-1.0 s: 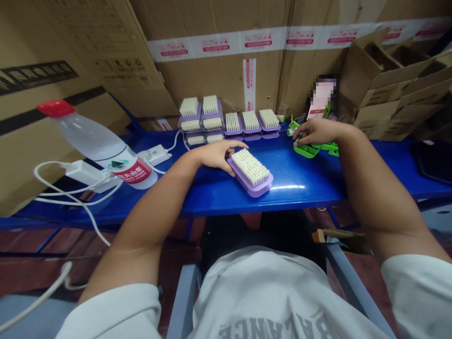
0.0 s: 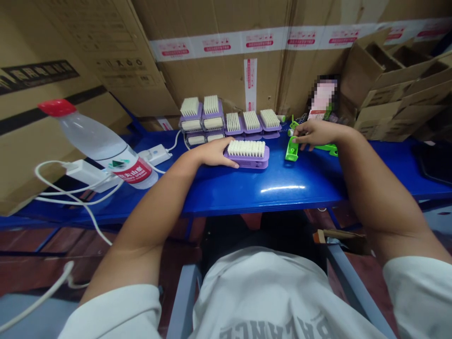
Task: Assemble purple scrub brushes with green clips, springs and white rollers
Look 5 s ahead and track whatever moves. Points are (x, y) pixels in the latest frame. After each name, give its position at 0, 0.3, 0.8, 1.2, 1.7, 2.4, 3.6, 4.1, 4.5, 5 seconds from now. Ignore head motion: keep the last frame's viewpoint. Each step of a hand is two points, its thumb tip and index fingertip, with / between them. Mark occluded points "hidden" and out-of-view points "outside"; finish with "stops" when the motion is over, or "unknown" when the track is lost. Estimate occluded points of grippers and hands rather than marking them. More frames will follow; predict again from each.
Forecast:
green plastic clip: (292, 151) (293, 153) (296, 156) (292, 155) (289, 154) (291, 145) (286, 148) (282, 150) (279, 151) (275, 153)
right hand: (284, 145)/(293, 146) (283, 148)/(289, 148) (281, 150)/(283, 149) (299, 169)/(277, 145) (295, 167)/(278, 149) (290, 159)/(281, 143) (285, 164)/(275, 146) (281, 164)/(270, 146) (277, 165)/(264, 144) (273, 166)/(260, 143)

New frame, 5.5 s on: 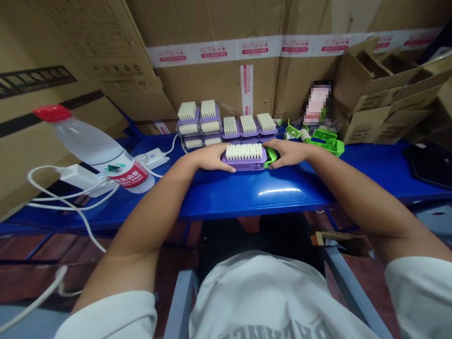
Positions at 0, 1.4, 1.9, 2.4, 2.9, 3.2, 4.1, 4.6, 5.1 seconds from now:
left hand: (235, 172)/(241, 150) (236, 172)/(240, 149) (236, 172)/(241, 149) (237, 172)/(241, 147) (238, 172)/(240, 147) (238, 172)/(242, 147) (232, 171)/(234, 153) stops
right hand: (268, 170)/(255, 147) (256, 173)/(257, 154) (255, 171)/(257, 154) (254, 169)/(258, 155) (255, 169)/(258, 154) (256, 170)/(255, 150) (272, 164)/(270, 159) stops

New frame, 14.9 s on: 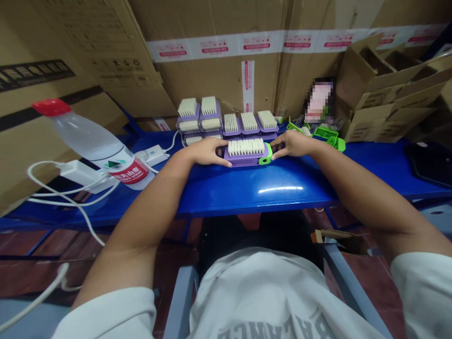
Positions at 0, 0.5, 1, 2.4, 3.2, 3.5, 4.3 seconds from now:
right hand: (269, 162)/(266, 156) (269, 162)/(266, 156) (269, 162)/(266, 156) (268, 161)/(266, 155) (268, 162)/(265, 153) (268, 161)/(264, 153) (263, 166)/(259, 150)

